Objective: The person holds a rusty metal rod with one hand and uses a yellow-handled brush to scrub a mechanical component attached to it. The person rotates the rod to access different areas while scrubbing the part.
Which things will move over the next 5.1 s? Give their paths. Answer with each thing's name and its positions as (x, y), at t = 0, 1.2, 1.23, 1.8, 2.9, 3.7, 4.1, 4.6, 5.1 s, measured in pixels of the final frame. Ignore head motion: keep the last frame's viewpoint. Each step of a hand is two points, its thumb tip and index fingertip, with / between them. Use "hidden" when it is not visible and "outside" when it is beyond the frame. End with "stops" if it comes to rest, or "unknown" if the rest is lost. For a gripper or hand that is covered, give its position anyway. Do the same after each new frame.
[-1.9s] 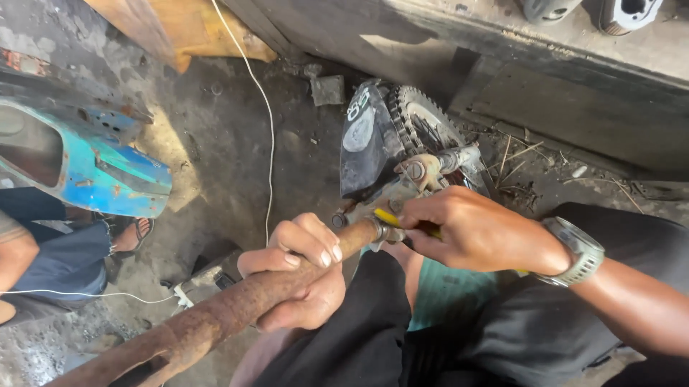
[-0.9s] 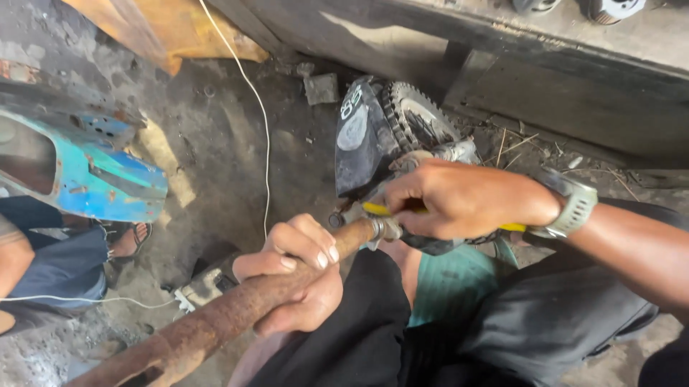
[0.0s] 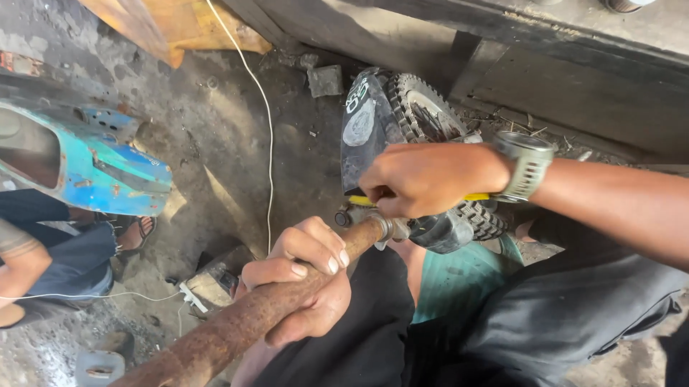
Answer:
yellow-handled wire brush: (393, 200) (419, 218) (414, 213) (424, 223) (416, 223) (415, 226) (418, 242) (419, 256) (414, 244)
left hand: (276, 338)/(298, 277) (264, 329)/(291, 268) (264, 331)/(292, 270) (267, 331)/(294, 269) (257, 318)/(284, 257) (255, 321)/(284, 257) (262, 317)/(286, 258) (257, 306)/(282, 244) (252, 303)/(276, 240)
right hand: (377, 205)/(404, 201) (400, 224)/(409, 234) (399, 225)/(409, 235) (397, 223)/(405, 233) (400, 219)/(409, 229) (400, 225)/(412, 239) (409, 241)/(421, 254) (395, 216)/(409, 230) (394, 205)/(408, 218)

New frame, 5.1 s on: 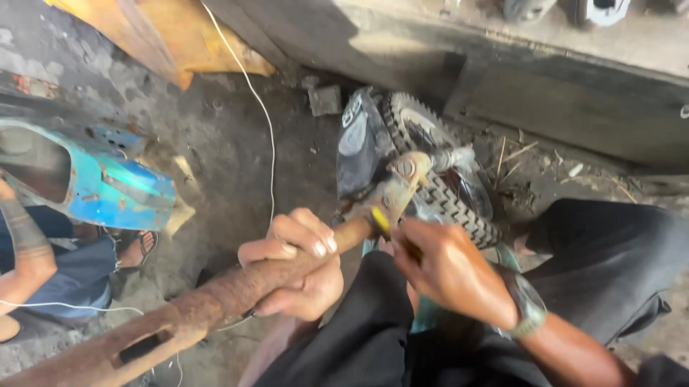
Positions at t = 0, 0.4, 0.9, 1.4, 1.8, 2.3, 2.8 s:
yellow-handled wire brush: (407, 245) (401, 231) (413, 246) (409, 244) (408, 237) (415, 248) (404, 235)
left hand: (253, 294)/(277, 235) (261, 306)/(280, 252) (258, 310)/(284, 251) (259, 310)/(285, 252) (253, 304)/(279, 242) (252, 309)/(276, 249) (254, 312)/(279, 250)
right hand: (387, 208)/(400, 220) (390, 237)/(408, 246) (393, 231)/(410, 244) (397, 241)/(414, 254) (393, 241)/(408, 248) (402, 246)/(418, 257) (396, 230)/(413, 243)

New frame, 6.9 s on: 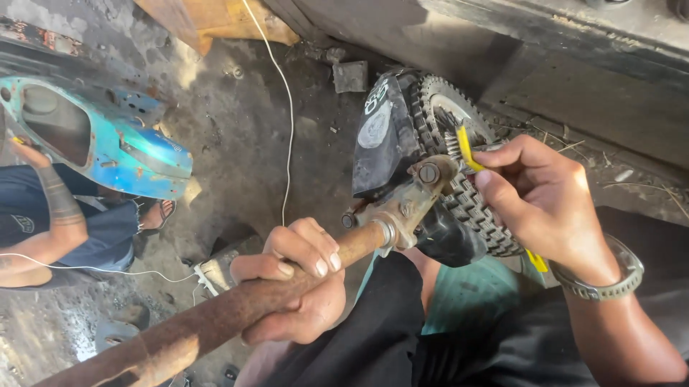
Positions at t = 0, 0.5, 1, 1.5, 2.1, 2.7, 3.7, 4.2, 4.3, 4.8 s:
rusty steering rod with fork, fender and wheel: hidden hidden (369, 243) (371, 246) (388, 246) (578, 229) outside outside outside outside
yellow-handled wire brush: (487, 185) (464, 208) (436, 241) (411, 223) (460, 184) outside hidden hidden hidden hidden
right hand: (455, 215)/(453, 206) (454, 235)/(448, 222) (428, 248)/(419, 231) (408, 206)/(400, 206) (450, 198)/(436, 181) (575, 296)/(683, 186) unknown

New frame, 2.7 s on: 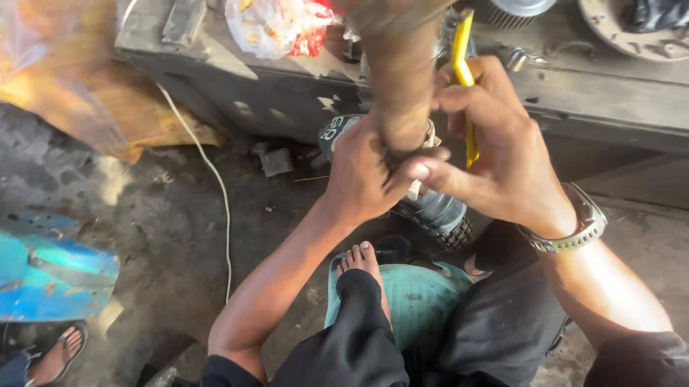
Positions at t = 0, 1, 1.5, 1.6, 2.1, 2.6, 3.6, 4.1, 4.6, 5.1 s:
rusty steering rod with fork, fender and wheel: (409, 145) (488, 127) (481, 114) (475, 112) (490, 80) (484, 75) (471, 71) (472, 84) (478, 82) (479, 81)
yellow-handled wire brush: (466, 84) hidden hidden hidden hidden outside (459, 105) (453, 116) stops
left hand: (441, 158)/(417, 119) (585, 57)/(570, 58) (574, 41)/(550, 43) (589, 45)/(576, 13) outside/(555, 9) outside (440, 140)/(449, 99) (434, 149)/(443, 111) (437, 142)/(445, 109) (438, 147)/(445, 111)
right hand: (414, 168)/(428, 104) outside/(610, 49) outside/(579, 15) outside/(559, 39) outside/(511, 54) outside outside/(535, 3) (539, 4)/(531, 24) outside/(537, 22) outside/(541, 24)

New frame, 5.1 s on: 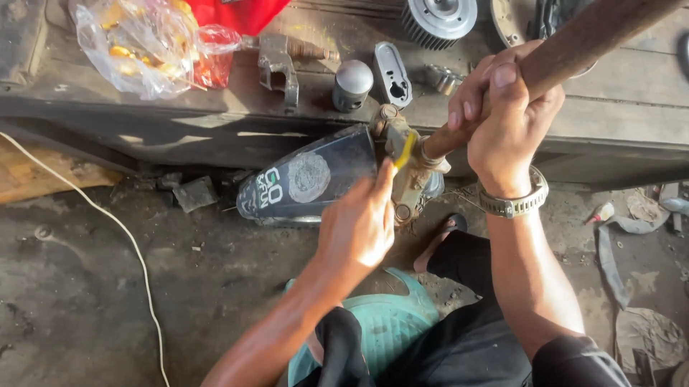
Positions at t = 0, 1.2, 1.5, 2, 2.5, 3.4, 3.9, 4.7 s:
rusty steering rod with fork, fender and wheel: (433, 148) (423, 153) (423, 152) (422, 157) (425, 152) stops
left hand: (386, 198)/(388, 157) (394, 190)/(393, 152) (396, 193)/(394, 153) (395, 190)/(395, 152) (394, 210)/(394, 166) (396, 197)/(393, 155) (396, 207)/(395, 164) (391, 184)/(391, 147)

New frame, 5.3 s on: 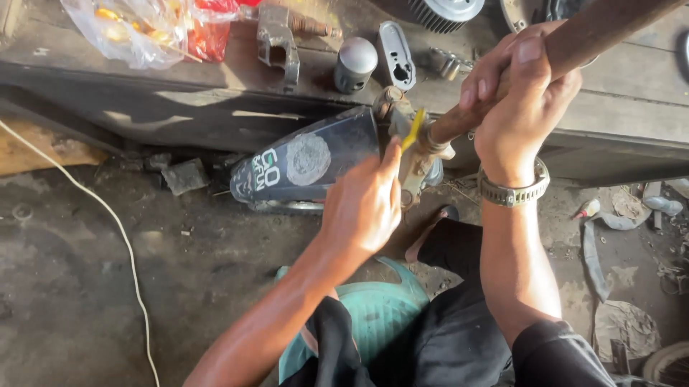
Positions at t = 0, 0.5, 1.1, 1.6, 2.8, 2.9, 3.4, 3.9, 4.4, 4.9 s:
yellow-handled wire brush: (407, 141) (404, 142) (406, 142) (409, 158) (417, 124) (417, 121) (413, 122) (416, 137) (417, 133) (412, 123)
left hand: (394, 177)/(398, 137) (390, 170)/(394, 136) (390, 173)/(395, 135) (394, 200)/(396, 158) (402, 156)/(410, 125) (403, 149)/(406, 125) (405, 154)/(407, 117) (412, 181)/(410, 133) (409, 172)/(409, 126) (405, 157)/(404, 116)
right hand: (527, 40)/(504, 79) (524, 44)/(503, 71) (525, 43)/(506, 68) (526, 39)/(506, 64) (523, 40)/(504, 65) (523, 37)/(504, 66) (522, 40)/(502, 73) (522, 40)/(502, 70) stops

